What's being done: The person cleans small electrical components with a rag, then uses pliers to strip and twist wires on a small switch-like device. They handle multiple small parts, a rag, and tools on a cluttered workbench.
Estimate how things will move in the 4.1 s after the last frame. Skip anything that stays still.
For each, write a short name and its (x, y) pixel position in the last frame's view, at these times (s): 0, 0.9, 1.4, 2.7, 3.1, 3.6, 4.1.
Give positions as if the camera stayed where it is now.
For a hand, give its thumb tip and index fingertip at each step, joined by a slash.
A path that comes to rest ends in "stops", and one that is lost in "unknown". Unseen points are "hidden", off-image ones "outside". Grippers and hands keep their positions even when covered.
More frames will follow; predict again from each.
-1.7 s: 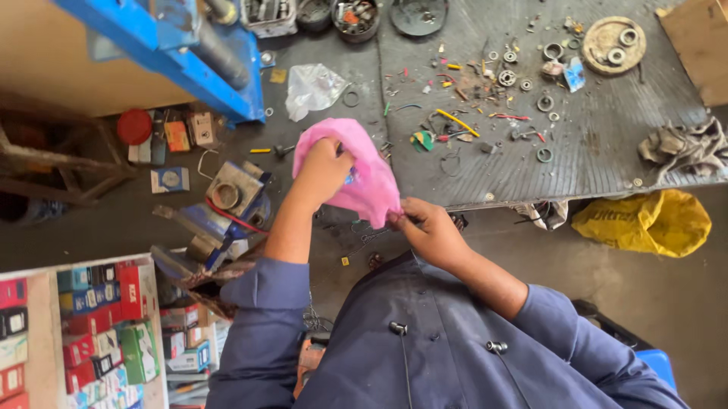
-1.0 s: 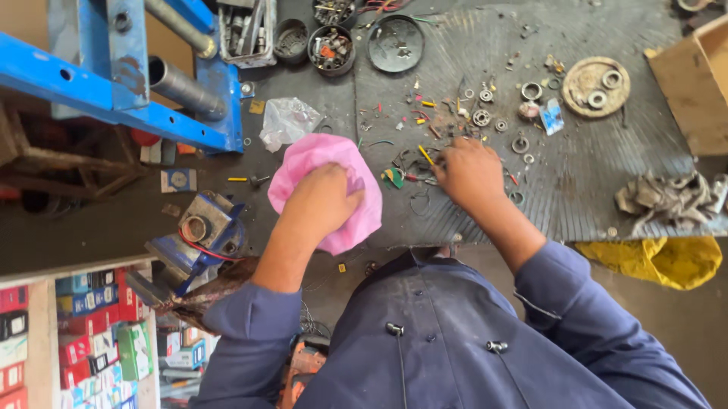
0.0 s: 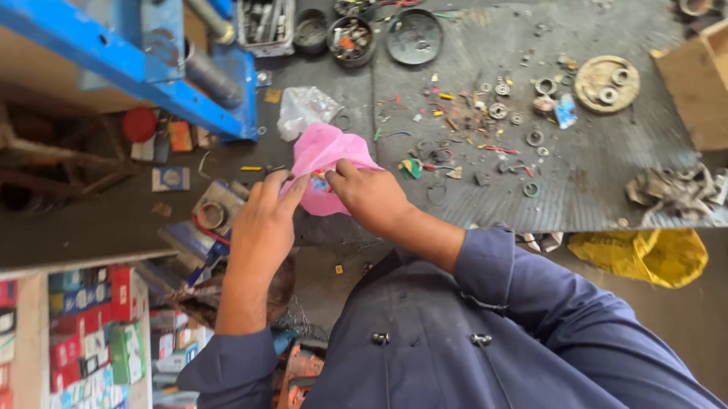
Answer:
pink plastic bag: (330, 165) (350, 171) stops
steel ball bearing: (497, 110) (495, 108) (493, 107) (502, 136) (507, 120) (508, 141) hidden
wide steel ring: (546, 86) (546, 86) (546, 86) (548, 83) (561, 84) hidden hidden
left hand: (283, 206)/(304, 175) (516, 114)/(529, 97) (528, 101)/(525, 52) (533, 102)/(533, 93) (528, 78)/(545, 80) (531, 93)/(536, 109) (539, 115)/(541, 127)
right hand: (341, 197)/(329, 175) (537, 134)/(546, 113) (605, 111)/(608, 105) (574, 82)/(575, 65) (588, 75)/(587, 66) (575, 87)/(578, 57) (558, 125)/(566, 86)

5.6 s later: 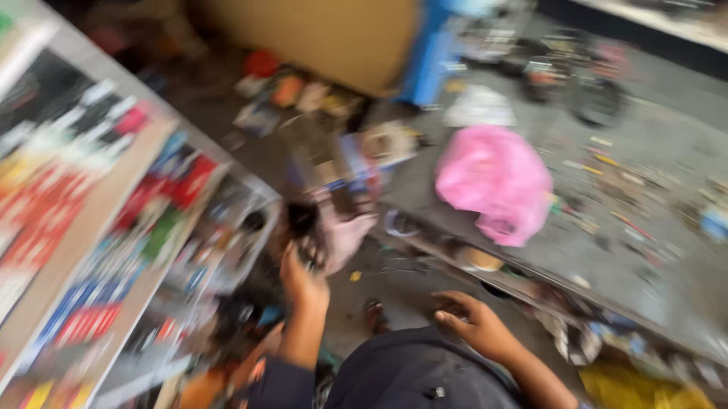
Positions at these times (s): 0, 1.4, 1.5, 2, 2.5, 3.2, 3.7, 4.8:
round tin lid with yellow inside: outside outside outside outside outside (676, 242) (680, 245) outside
left hand: (291, 237)/(304, 242) (612, 326)/(607, 355) (607, 330)/(598, 354) (714, 363)/(687, 363) (651, 283)/(665, 278) (675, 265)/(684, 262) (686, 258)/(698, 257) outside
right hand: (439, 317)/(434, 296) (697, 375)/(684, 357) (697, 380)/(682, 361) outside outside (701, 260)/(717, 247) outside outside

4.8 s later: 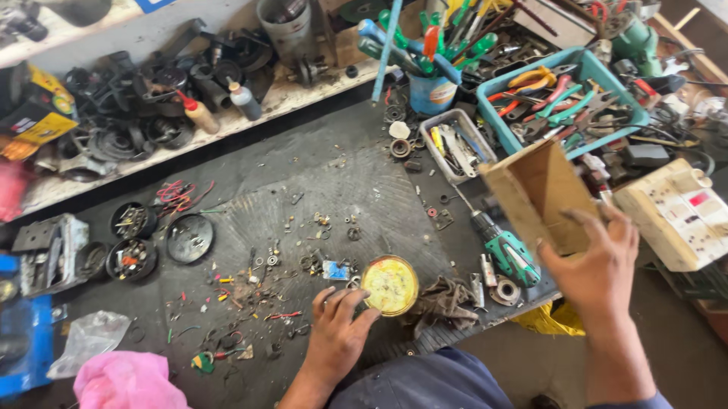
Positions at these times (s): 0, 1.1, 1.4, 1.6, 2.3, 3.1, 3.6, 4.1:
round tin lid with yellow inside: (389, 285) (255, 370) stops
open cardboard box: (546, 199) (280, 320) stops
round metal flange: (506, 292) (506, 292) (506, 298) (507, 303) (636, 347) hidden hidden hidden
silver metal cylinder: (478, 291) (478, 291) (478, 291) (478, 291) (564, 334) (659, 381) hidden hidden
left hand: (370, 320)/(377, 311) (243, 389)/(247, 383) outside (400, 406)/(411, 390) (505, 285)/(493, 260) (709, 402)/(707, 363) (587, 387)/(583, 363) (396, 396)/(395, 379)
right hand: (542, 245)/(566, 217) (371, 334)/(375, 304) (488, 311)/(503, 293) (492, 318)/(509, 302) (642, 350)/(650, 339) (684, 352)/(662, 348) (663, 340)/(631, 349) (500, 372)/(484, 349)

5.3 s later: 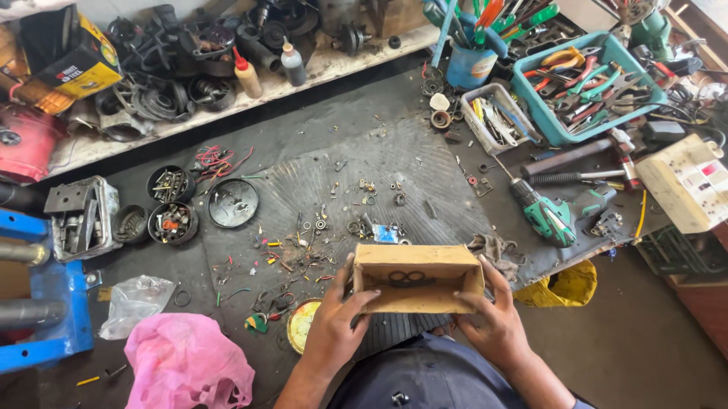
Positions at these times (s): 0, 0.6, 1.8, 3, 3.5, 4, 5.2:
pink plastic bag: (185, 364) (185, 364) (185, 364) (185, 364) (185, 364) (183, 368) (196, 352)
open cardboard box: (416, 278) (416, 284) (410, 292) (659, 323) hidden hidden (564, 321)
bunch of black rubber rings: (407, 278) (409, 286) hidden hidden (320, 362) (207, 401) hidden
left hand: (370, 318)/(376, 292) (392, 304)/(387, 282) (414, 300)/(423, 294) (340, 333)/(346, 335) (340, 368)/(317, 350) outside/(203, 400) (161, 335)/(164, 329)
right hand: (456, 316)/(457, 294) (451, 317)/(446, 272) (454, 330)/(450, 287) (641, 346)/(687, 347) (512, 282)/(524, 262) (243, 408)/(253, 384) (232, 383)/(237, 338)

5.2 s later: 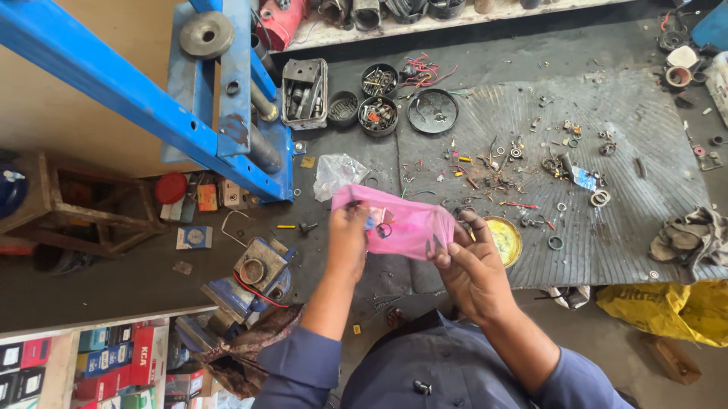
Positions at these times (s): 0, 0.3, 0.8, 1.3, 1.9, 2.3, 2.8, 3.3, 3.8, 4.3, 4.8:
pink plastic bag: (395, 224) (380, 219) (395, 235) (387, 244) (345, 209) (358, 203) stops
round tin lid with yellow inside: (498, 242) (498, 242) (498, 242) (498, 242) (498, 242) (498, 242) (492, 245) (535, 245) (668, 241) (659, 226) (659, 226)
dirty grey-brown rag: (690, 240) (690, 240) (690, 240) (690, 240) (690, 240) (690, 240) (690, 240) (690, 240) (718, 235) (713, 255) (718, 256)
left hand: (366, 201)/(367, 198) (356, 198)/(349, 189) (348, 260)/(349, 253) (415, 302)/(413, 251) (360, 250)/(351, 224) (441, 247)/(442, 225) (491, 284)/(494, 217) (553, 277)/(543, 207) (681, 272)/(699, 199) outside outside
right hand: (451, 250)/(459, 215) (428, 271)/(430, 237) (458, 274)/(464, 239) (437, 302)/(431, 276) (489, 311)/(485, 289) (498, 319)/(494, 294) (499, 331)/(498, 307) (654, 279)/(677, 256) outside outside outside/(710, 250)

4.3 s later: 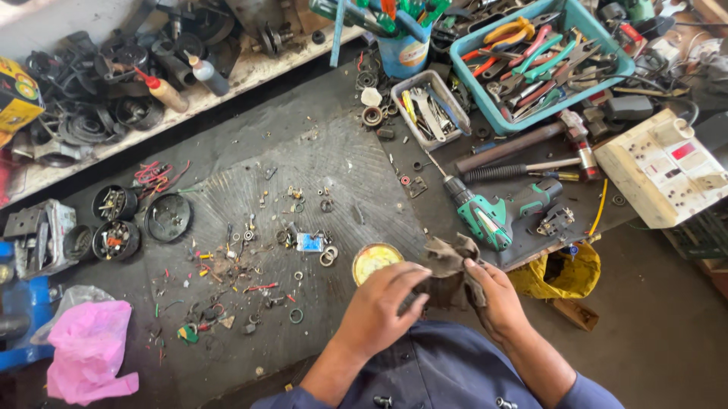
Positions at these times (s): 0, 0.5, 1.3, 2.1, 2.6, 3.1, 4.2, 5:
dirty grey-brown rag: (455, 267) (434, 279) (431, 265) (423, 267) (425, 273) (436, 263) stops
left hand: (424, 300)/(423, 265) (428, 276)/(429, 256) (365, 267)/(360, 258) (410, 180)/(409, 169) (410, 177)/(412, 170) (410, 178)/(411, 172) (424, 305)/(437, 303) (430, 315)/(444, 316)
right hand: (471, 262)/(457, 263) (441, 287)/(431, 274) (438, 275)/(434, 256) (424, 273)/(423, 246) (426, 278)/(431, 248) (462, 298)/(468, 284) (437, 326)/(443, 313) (439, 330)/(446, 317)

